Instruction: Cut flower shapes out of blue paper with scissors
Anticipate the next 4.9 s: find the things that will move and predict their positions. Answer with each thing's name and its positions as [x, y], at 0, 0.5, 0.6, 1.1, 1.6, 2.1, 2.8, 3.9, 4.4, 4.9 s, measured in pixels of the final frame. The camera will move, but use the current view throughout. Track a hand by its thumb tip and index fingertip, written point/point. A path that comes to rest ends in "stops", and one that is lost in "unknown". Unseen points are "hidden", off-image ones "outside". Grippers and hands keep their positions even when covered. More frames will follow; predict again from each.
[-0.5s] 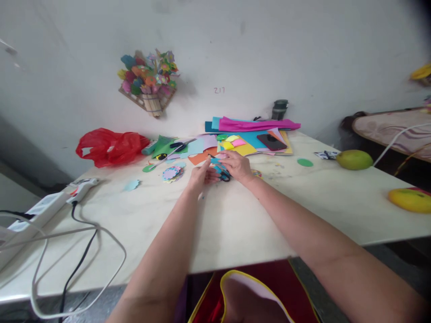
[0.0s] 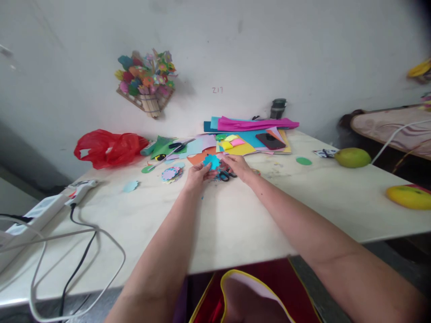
black-handled scissors: [222, 175] [222, 175] [222, 175] [222, 175] [222, 175] [222, 175] [223, 170] [225, 164] [224, 163] [232, 158]
left hand: [213, 163]/[211, 166] [219, 169]/[215, 166] [219, 169]/[215, 166] [217, 173]/[214, 165] [212, 164]/[209, 167] [213, 163]/[211, 167] [207, 160]/[204, 164] [204, 161]/[204, 168] unknown
right hand: [221, 157]/[219, 161] [218, 165]/[220, 168] [217, 165]/[220, 169] [220, 164]/[223, 169] [221, 162]/[222, 166] [213, 166]/[220, 170] [225, 169]/[226, 166] [226, 170]/[223, 164] [223, 160]/[222, 158] [224, 158]/[225, 156]

